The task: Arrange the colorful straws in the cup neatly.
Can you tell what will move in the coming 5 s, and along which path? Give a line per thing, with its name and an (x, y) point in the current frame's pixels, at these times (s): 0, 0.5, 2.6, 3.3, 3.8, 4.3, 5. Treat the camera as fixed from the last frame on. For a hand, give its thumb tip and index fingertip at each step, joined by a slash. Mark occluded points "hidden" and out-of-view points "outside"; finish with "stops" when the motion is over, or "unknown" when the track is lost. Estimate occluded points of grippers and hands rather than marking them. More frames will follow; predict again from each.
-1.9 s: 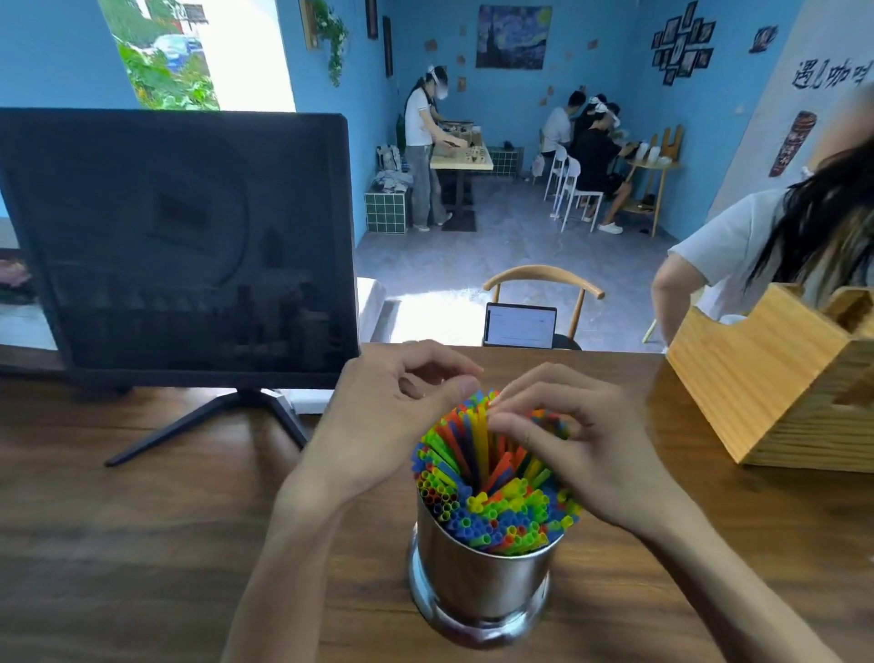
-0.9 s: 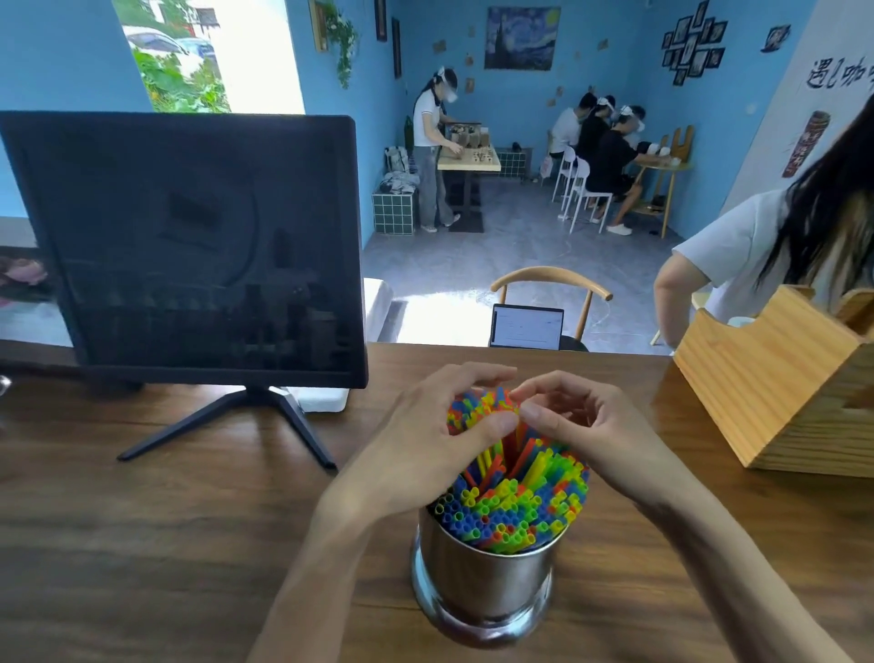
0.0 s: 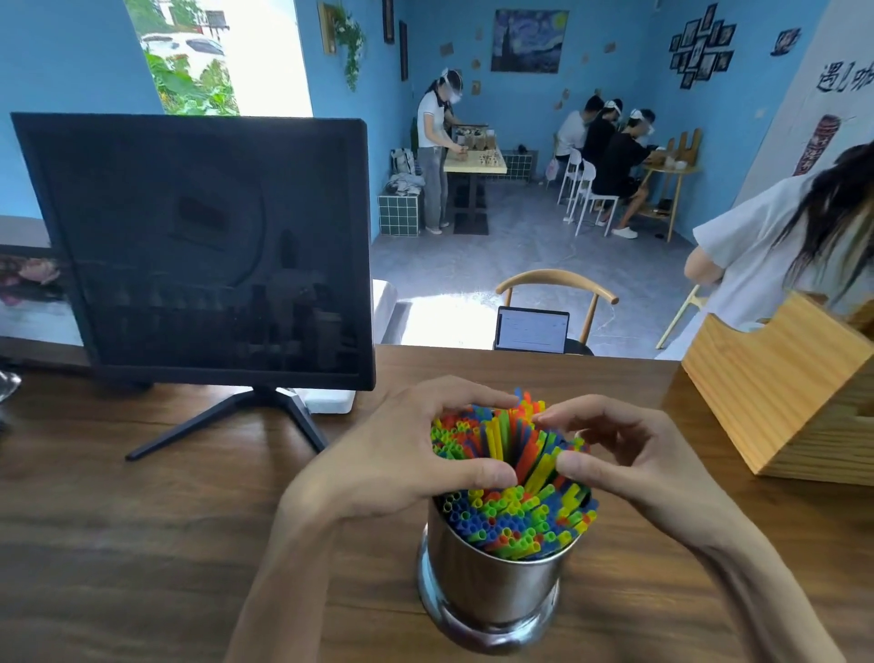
left hand: (515, 476)/(520, 395) (506, 454)/(492, 441) (469, 322)/(493, 376) (522, 440)/(521, 428) (488, 391)/(498, 392) (487, 394)/(501, 393) (492, 332)/(446, 276)
right hand: (561, 462)/(543, 420) (561, 446)/(546, 424) (508, 438)/(513, 414) (511, 432)/(509, 406) (517, 371)/(509, 392) (512, 369)/(515, 374) (518, 334)/(506, 302)

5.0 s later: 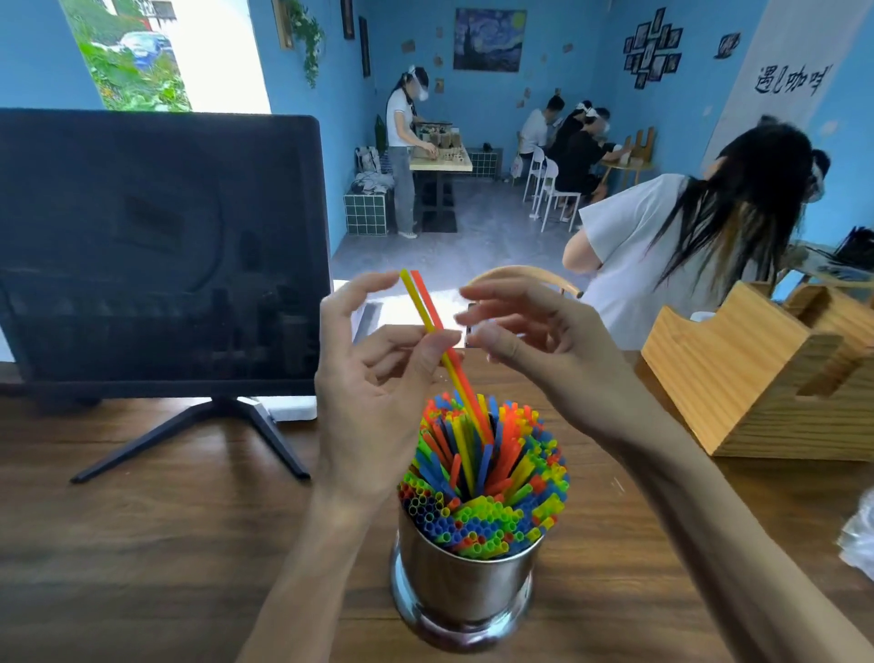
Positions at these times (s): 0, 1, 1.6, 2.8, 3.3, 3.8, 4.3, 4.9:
yellow and red straw pair: (448, 355) (543, 349) hidden hidden hidden hidden hidden hidden
left hand: (450, 332)/(399, 277) (485, 412)/(482, 400) (445, 375)/(455, 375) (444, 372)/(454, 378) (437, 372)/(447, 374) (441, 375)/(448, 377) (434, 372)/(443, 372) (475, 361)/(482, 355)
right hand: (477, 332)/(464, 300) (559, 268)/(586, 232) (477, 387)/(472, 398) (464, 388)/(459, 388) (462, 407)/(453, 404) (456, 408)/(461, 404) (458, 399)/(463, 395) (442, 339)/(447, 329)

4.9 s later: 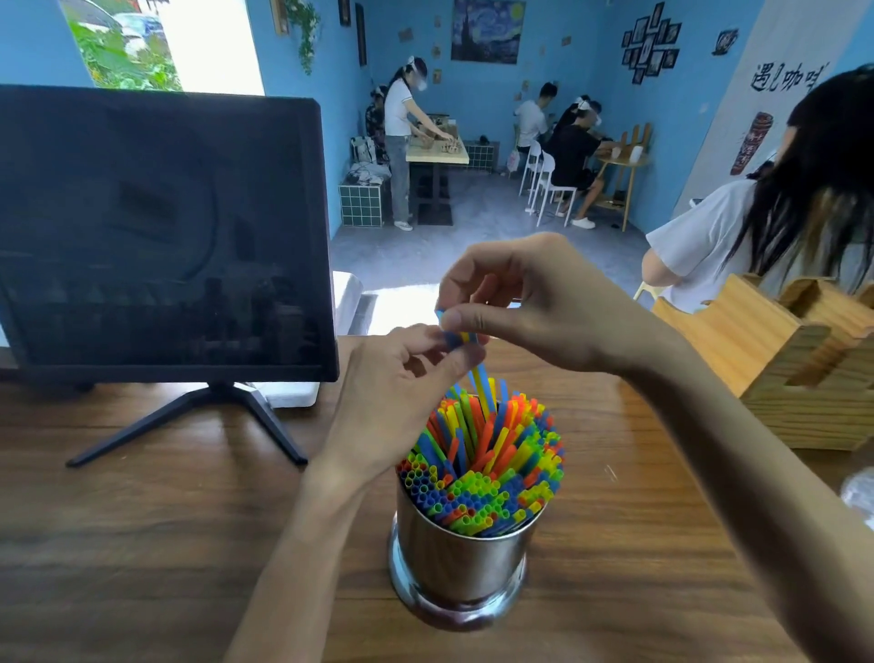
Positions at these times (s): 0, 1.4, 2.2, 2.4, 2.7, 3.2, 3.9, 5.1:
blue and yellow straws: (472, 366) (378, 289) (538, 267) (564, 305) (528, 337) (515, 355) (527, 338) hidden
small bunch of red straws: hidden hidden hidden hidden hidden (435, 392) (450, 387) (417, 266)
left hand: (475, 345)/(483, 338) (309, 262)/(323, 258) (500, 364)/(470, 346) (460, 337)/(457, 329) (435, 380)/(439, 385) (430, 354)/(431, 353) (442, 337)/(455, 326) (307, 164)/(306, 157)
right hand: (444, 322)/(449, 312) (495, 318)/(476, 306) (553, 204)/(559, 172) (580, 184)/(575, 213) (580, 221)/(517, 319) (511, 235)/(514, 317) (584, 141)/(567, 239) (498, 307)/(460, 296)

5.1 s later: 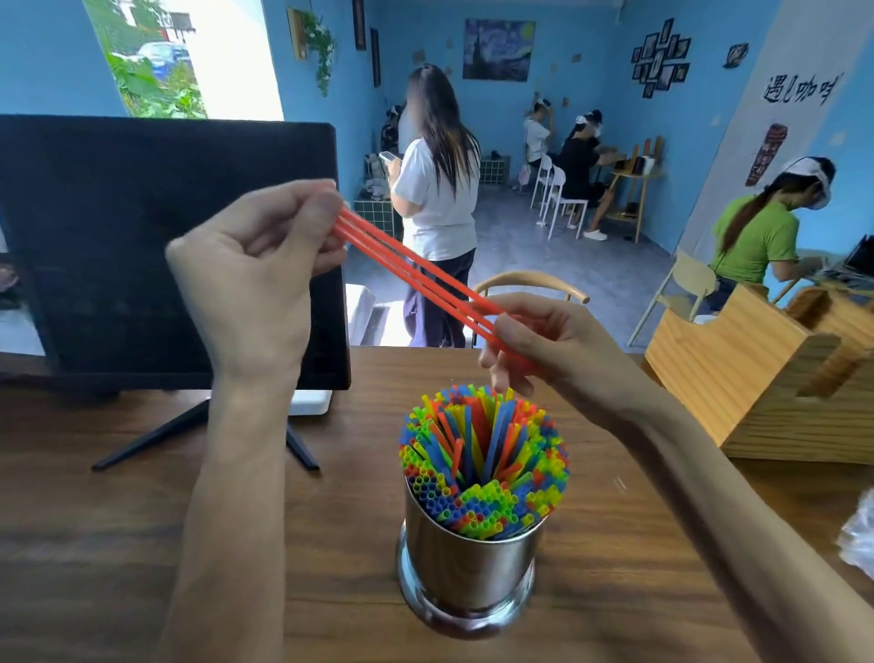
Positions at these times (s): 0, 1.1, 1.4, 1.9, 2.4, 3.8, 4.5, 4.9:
metal cup: (468, 561) (468, 561) (468, 561) (468, 561) (468, 561) (468, 561) (468, 561) (484, 546)
bundle of colorful straws: (482, 462) (483, 467) (492, 479) (494, 475) (492, 462) (486, 468) (486, 463) (489, 446)
left hand: (323, 184)/(321, 179) (462, 347)/(455, 334) (504, 379)/(488, 306) (507, 415)/(500, 344) (503, 490)/(503, 371) (490, 427)/(486, 391) (461, 396)/(478, 361) (419, 402)/(435, 372)
right hand: (500, 316)/(465, 306) (475, 380)/(462, 363) (481, 392)/(456, 408) (499, 408)/(468, 386) (511, 403)/(489, 387) (529, 402)/(517, 377) (526, 393)/(503, 375) (556, 420)/(497, 414)

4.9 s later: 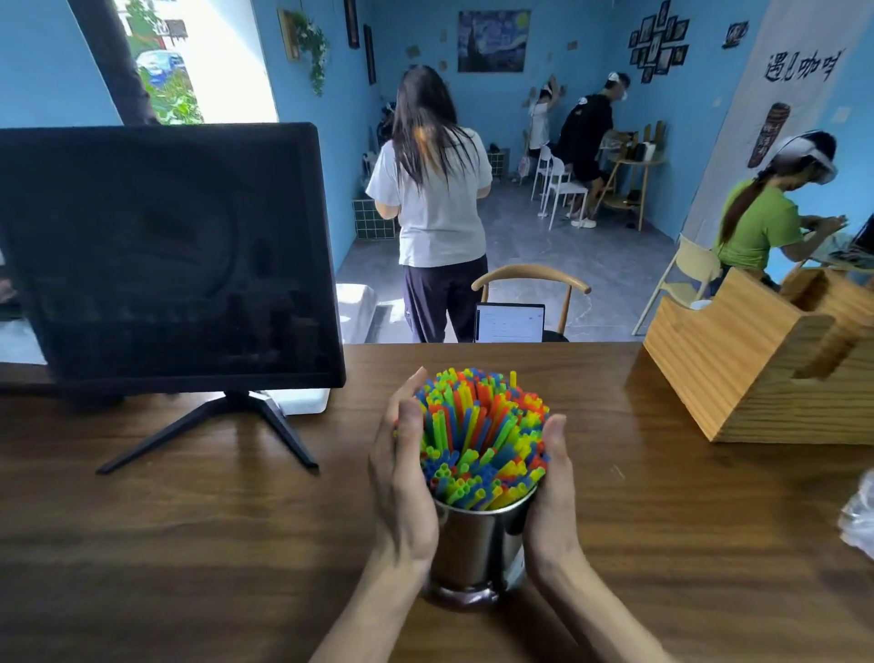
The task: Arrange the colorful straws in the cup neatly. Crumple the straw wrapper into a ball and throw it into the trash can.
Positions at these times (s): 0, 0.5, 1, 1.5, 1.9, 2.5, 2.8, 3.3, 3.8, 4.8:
metal cup: (477, 537) (485, 443) (477, 442) (477, 442) (477, 442) (477, 442) (477, 442) (477, 442) (477, 442) hidden
bundle of colorful straws: (481, 439) (488, 362) (484, 358) (484, 358) (484, 358) (484, 358) (484, 358) (484, 358) (484, 358) hidden
clear plastic straw wrapper: (858, 517) (858, 517) (858, 517) (858, 517) outside (840, 562) (847, 593) (841, 615) outside outside
left hand: (404, 396)/(421, 367) (430, 329)/(438, 314) (450, 308)/(431, 262) (719, 466)/(704, 420) outside outside outside outside outside outside
right hand: (541, 410)/(488, 407) (550, 341)/(498, 345) (602, 337)/(594, 314) (736, 488)/(756, 445) outside outside outside outside outside outside

